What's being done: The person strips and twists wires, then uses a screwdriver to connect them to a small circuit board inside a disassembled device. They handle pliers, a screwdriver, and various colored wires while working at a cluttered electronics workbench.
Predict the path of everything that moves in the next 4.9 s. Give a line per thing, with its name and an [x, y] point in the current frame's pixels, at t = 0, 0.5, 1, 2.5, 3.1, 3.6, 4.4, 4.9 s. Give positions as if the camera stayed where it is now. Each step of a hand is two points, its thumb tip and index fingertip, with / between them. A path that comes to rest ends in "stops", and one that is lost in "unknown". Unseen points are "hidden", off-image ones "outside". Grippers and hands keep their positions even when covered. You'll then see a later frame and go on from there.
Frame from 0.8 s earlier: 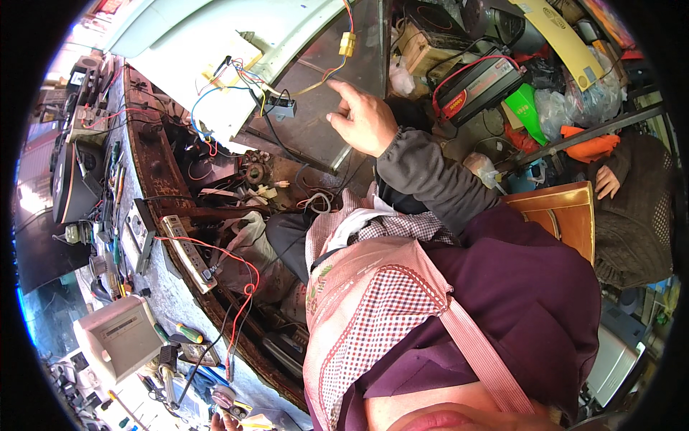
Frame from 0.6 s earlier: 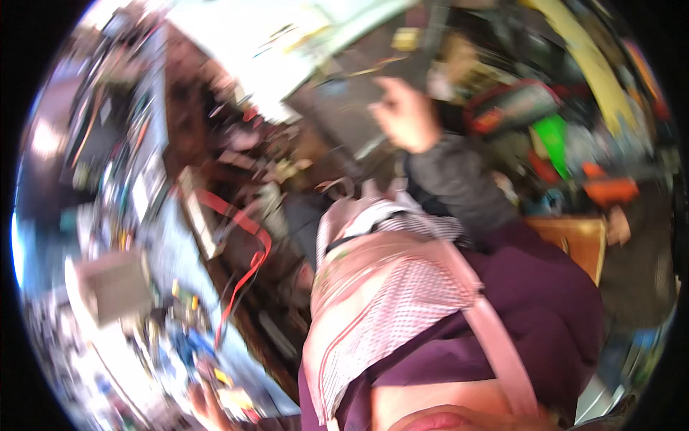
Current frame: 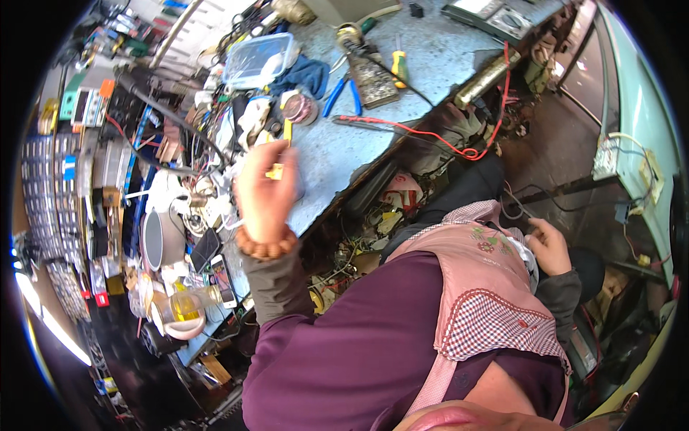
clear plastic box of red and black heat-shrink tubing: [269, 176] [269, 176] [269, 176] [254, 161] [274, 148] stops
left hand: [295, 156]/[288, 148] [386, 174]/[375, 167] [409, 195]/[417, 190] [410, 205]/[419, 185] [380, 199]/[399, 174] [381, 202]/[393, 176] [359, 160]/[356, 165] [365, 169]/[349, 145]
right hand: [530, 238]/[531, 222] [460, 209]/[448, 190] [319, 182]/[297, 170] [346, 180]/[315, 139] [338, 167]/[333, 157] [337, 164]/[333, 157] [505, 227]/[508, 222] [498, 255]/[503, 248]

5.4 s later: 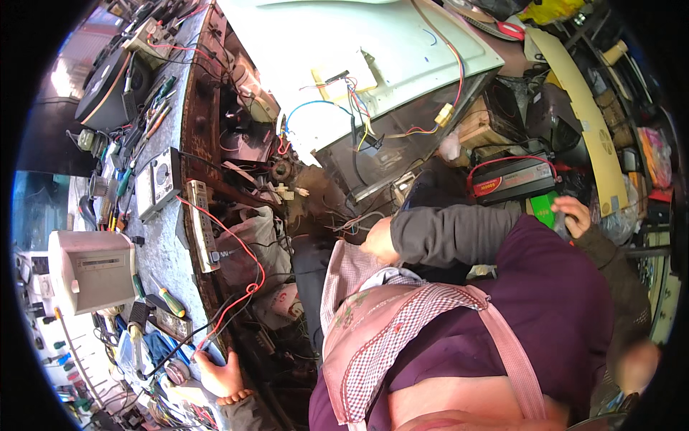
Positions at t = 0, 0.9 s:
left hand: [227, 349]/[204, 350] [223, 335]/[201, 340]
right hand: [380, 259]/[373, 249] [347, 275]/[342, 265]

